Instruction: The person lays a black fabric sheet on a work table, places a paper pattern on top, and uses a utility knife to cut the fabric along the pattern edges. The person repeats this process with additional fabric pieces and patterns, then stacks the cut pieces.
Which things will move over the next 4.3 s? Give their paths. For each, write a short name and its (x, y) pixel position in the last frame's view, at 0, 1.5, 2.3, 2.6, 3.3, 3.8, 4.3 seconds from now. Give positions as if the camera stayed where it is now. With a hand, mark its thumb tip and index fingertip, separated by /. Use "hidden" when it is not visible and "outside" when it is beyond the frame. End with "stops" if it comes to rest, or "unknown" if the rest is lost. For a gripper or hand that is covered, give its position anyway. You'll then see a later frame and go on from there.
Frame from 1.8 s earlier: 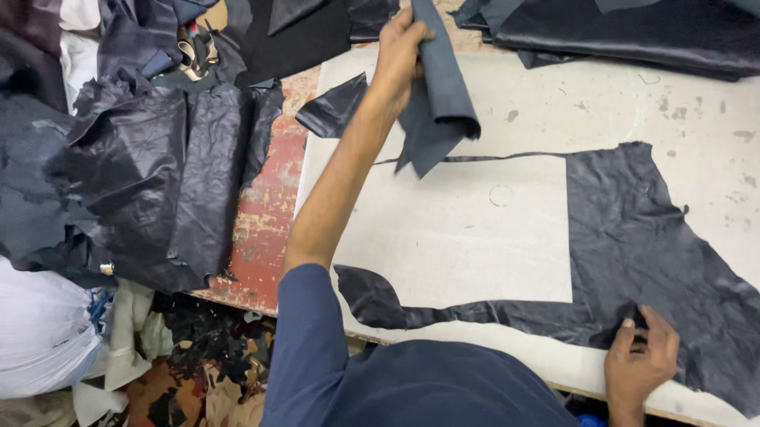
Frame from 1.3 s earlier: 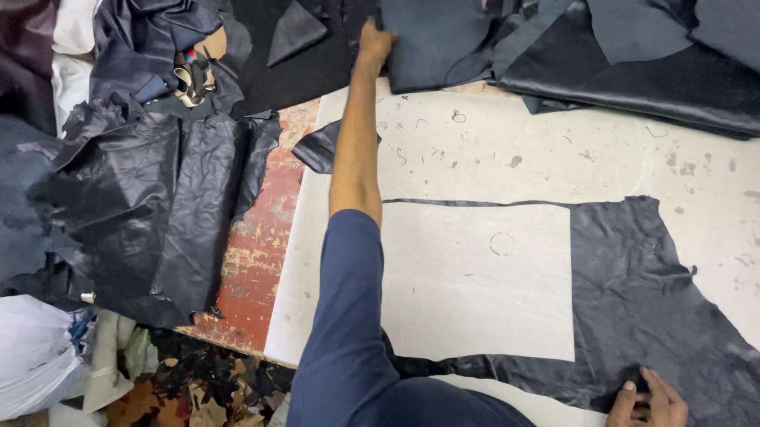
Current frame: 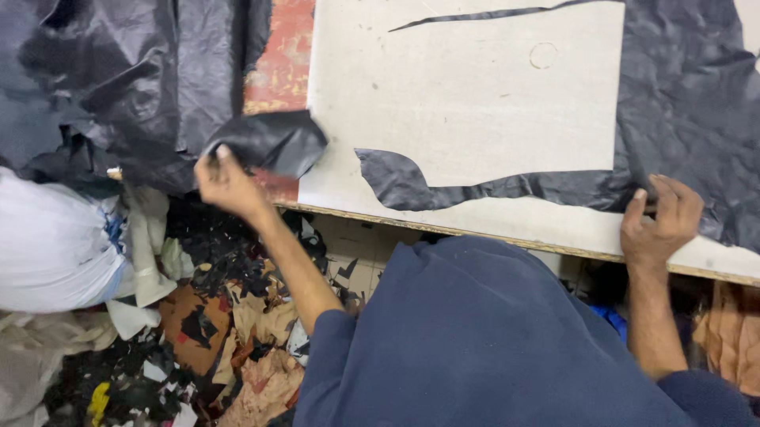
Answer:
small pointed black leather scrap: (273, 142) (337, 87) stops
large black leather sheet: (683, 119) (691, 158) (690, 139) stops
left hand: (222, 145)/(214, 146) (700, 113)/(726, 43) outside (684, 155)/(671, 103) (610, 220)/(611, 187) (605, 217)/(614, 200) (608, 210)/(614, 199)
right hand: (646, 198)/(651, 188) (690, 241)/(690, 225) outside outside unknown

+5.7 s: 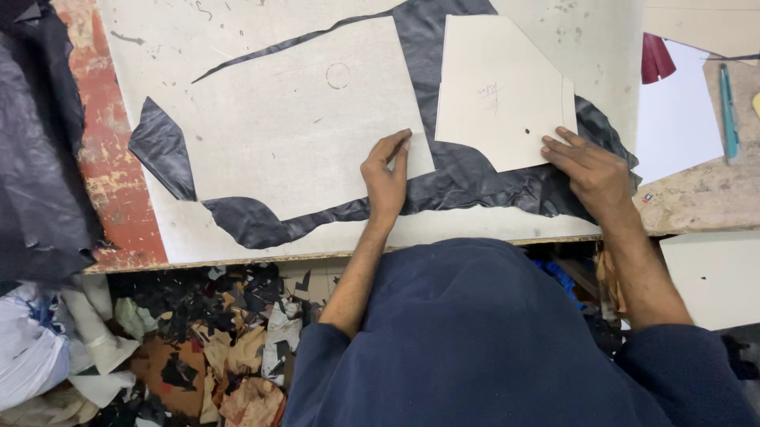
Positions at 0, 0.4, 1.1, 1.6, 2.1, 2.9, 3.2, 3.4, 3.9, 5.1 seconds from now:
cream card pattern with yellow printed back: (501, 93) (491, 108) (482, 104) (481, 104) (482, 105) (482, 104) (484, 100) (487, 102) (479, 99) (473, 103)
left hand: (407, 145)/(408, 132) (433, 159)/(431, 135) (433, 159)/(431, 139) (433, 161)/(431, 143) (434, 157)/(430, 140) (430, 149)/(434, 141) (457, 123)/(476, 104) (473, 128)/(517, 110) (483, 138)/(545, 117) (474, 142)/(547, 120)
right hand: (568, 155)/(546, 147) (568, 151)/(551, 153) (569, 139)/(544, 126) (570, 141)/(545, 133) (574, 139)/(546, 129) (569, 137)/(545, 128) (563, 145)/(546, 143) (596, 122)/(598, 110) (567, 94)/(582, 97) (584, 179)/(618, 138)

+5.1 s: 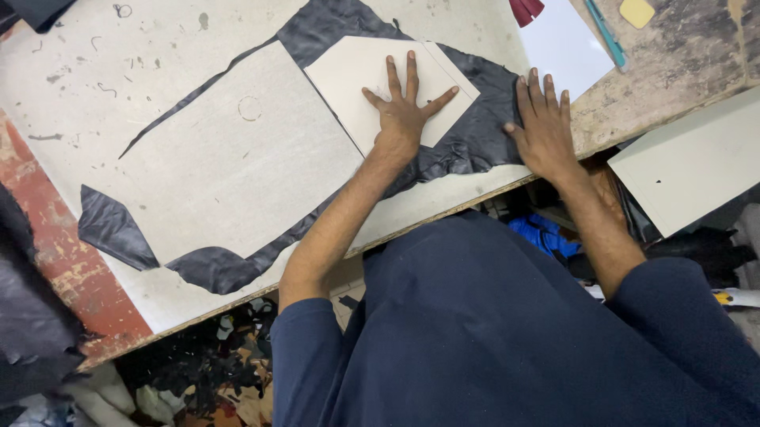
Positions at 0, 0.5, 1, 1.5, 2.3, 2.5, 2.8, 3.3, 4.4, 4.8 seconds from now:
cream card pattern with yellow printed back: (386, 93) (386, 91) (384, 87) (383, 89) (392, 91) (407, 96) (409, 100) (415, 106) outside outside
left hand: (403, 127)/(458, 86) (370, 131)/(392, 91) (366, 138)/(346, 112) (369, 141)/(352, 125) (382, 153)/(357, 139) (398, 169)/(378, 153) (403, 173)/(386, 162) (405, 177)/(390, 168) (397, 194)/(403, 175) (401, 197)/(404, 178)
right hand: (509, 127)/(524, 81) (528, 90)/(515, 82) (475, 98)/(463, 86) (476, 94)/(465, 84) (458, 94)/(460, 65) (474, 93)/(473, 59) (478, 97)/(473, 65) (481, 103)/(476, 72) outside outside

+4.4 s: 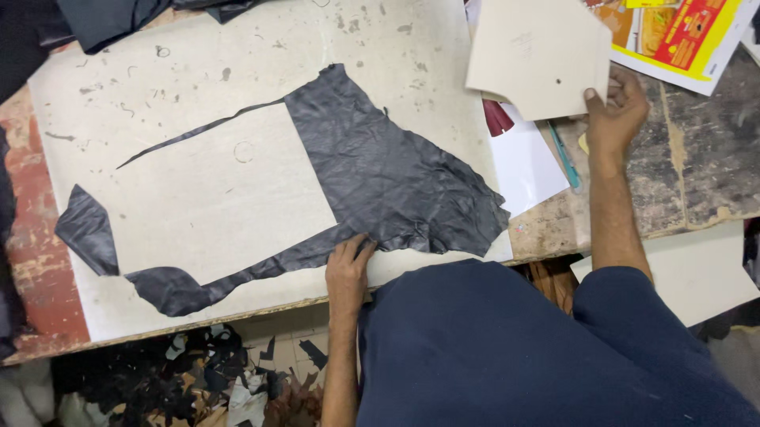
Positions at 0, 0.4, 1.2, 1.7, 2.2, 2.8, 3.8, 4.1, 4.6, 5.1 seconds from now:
cream card pattern with yellow printed back: (540, 53) (567, 69) (566, 67) (565, 60) (563, 58) (398, 160) (364, 164) stops
left hand: (363, 257)/(372, 241) (366, 261)/(373, 244) (371, 257)/(372, 242) (370, 264)/(376, 251) (397, 271)/(405, 259) (379, 227)/(381, 219) (331, 210)/(325, 197) (335, 212)/(331, 201) (338, 218)/(335, 207) (336, 210)/(333, 199)
right hand: (584, 94)/(603, 71) (611, 105)/(633, 76) (537, 127)/(545, 108) (572, 103)/(625, 70) (586, 84)/(632, 51) (457, 199)/(453, 191) (426, 176)/(427, 144) (429, 174)/(429, 144) (428, 176)/(426, 145) (433, 170)/(431, 140)

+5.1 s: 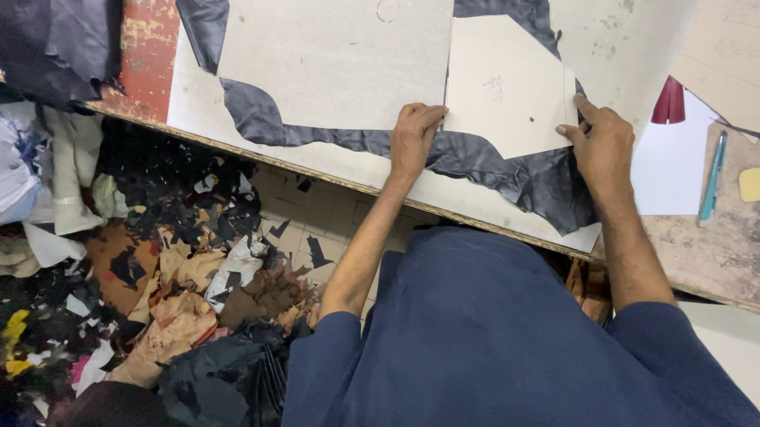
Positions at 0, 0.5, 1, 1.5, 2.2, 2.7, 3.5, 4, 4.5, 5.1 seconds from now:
teal utility knife: (714, 178) (714, 178) (714, 178) (714, 178) (714, 178) (714, 178) (741, 127) (532, 24) (526, 31) outside
left hand: (441, 122)/(445, 108) (442, 118)/(445, 99) (439, 116)/(446, 101) (470, 95)/(487, 82) (504, 114)/(549, 112) (493, 121)/(550, 119) (498, 130)/(560, 125) (494, 147)/(556, 110) (478, 145)/(545, 105) (477, 139)/(543, 86)
right hand: (560, 131)/(580, 97) (557, 133)/(575, 99) (555, 134)/(574, 101) (554, 132)/(573, 101) (566, 90)/(582, 93) (583, 90)/(598, 80) (727, 138)/(736, 130) (524, 29)/(516, 7) (529, 45)/(520, 26) (574, 21)/(565, 3)

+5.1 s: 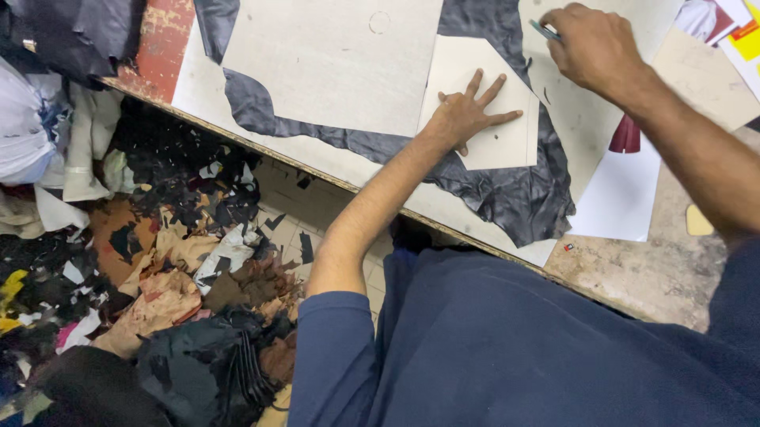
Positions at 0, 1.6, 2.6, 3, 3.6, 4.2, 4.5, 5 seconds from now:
teal utility knife: (549, 32) hidden (475, 152) (486, 188) (550, 167) (580, 137) (549, 114) (544, 169)
left hand: (459, 154)/(523, 111) (453, 112)/(504, 83) (490, 94)/(508, 84) (503, 115)/(509, 75) (485, 156)/(503, 99) (493, 132)/(538, 113) (500, 141)/(540, 119) (501, 145)/(541, 122)

